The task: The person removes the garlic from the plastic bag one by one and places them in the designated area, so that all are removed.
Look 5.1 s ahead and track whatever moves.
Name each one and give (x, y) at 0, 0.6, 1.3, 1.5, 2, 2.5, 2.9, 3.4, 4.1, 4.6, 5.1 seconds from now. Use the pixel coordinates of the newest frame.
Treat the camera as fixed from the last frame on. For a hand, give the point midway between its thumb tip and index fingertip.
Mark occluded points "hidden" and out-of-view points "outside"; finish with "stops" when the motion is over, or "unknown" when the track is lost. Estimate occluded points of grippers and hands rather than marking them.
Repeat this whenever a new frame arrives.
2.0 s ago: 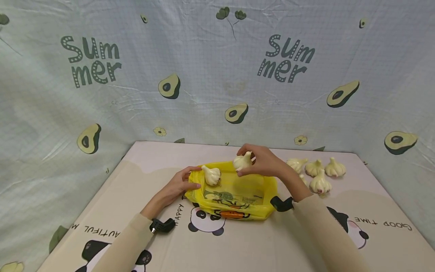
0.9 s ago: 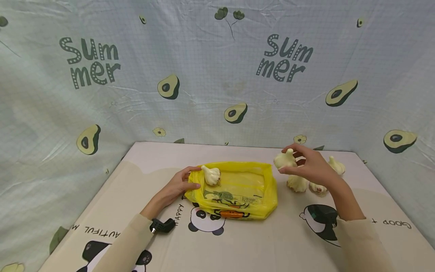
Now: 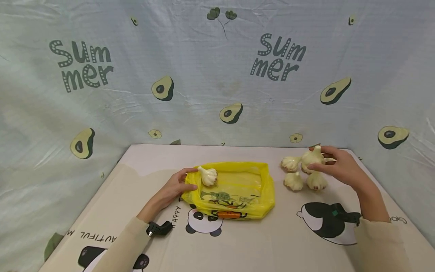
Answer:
white garlic bulb: (313, 160) (329, 160) (340, 168) (340, 172) (339, 178) (338, 180) stops
right hand: (308, 158) (324, 157) (335, 168) (336, 171) (337, 178) (335, 179) (335, 179) (335, 178) (335, 175) (334, 169) (319, 160)

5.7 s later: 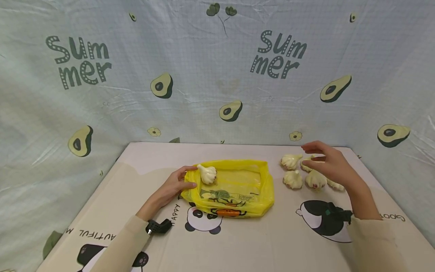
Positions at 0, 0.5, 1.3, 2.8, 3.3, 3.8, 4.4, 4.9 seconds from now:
white garlic bulb: (208, 175) (208, 175) (208, 175) (207, 177) (206, 178) (206, 178) (211, 170) (229, 164)
right hand: (299, 155) (282, 154) (235, 157) (206, 174) (202, 179) (202, 179) (208, 172) (224, 167)

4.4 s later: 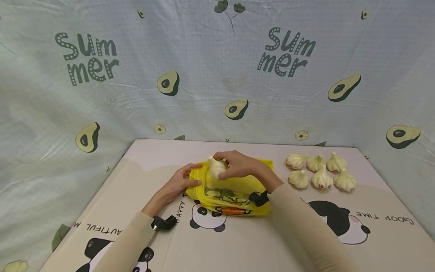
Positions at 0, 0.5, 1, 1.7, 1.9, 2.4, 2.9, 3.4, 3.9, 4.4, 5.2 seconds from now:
white garlic bulb: (217, 168) (235, 162) (258, 159) (281, 166) (285, 167) (293, 170) (303, 177) (308, 188) (309, 195) stops
right hand: (213, 170) (230, 165) (253, 162) (277, 167) (281, 168) (290, 170) (301, 176) (302, 185) (302, 193) stops

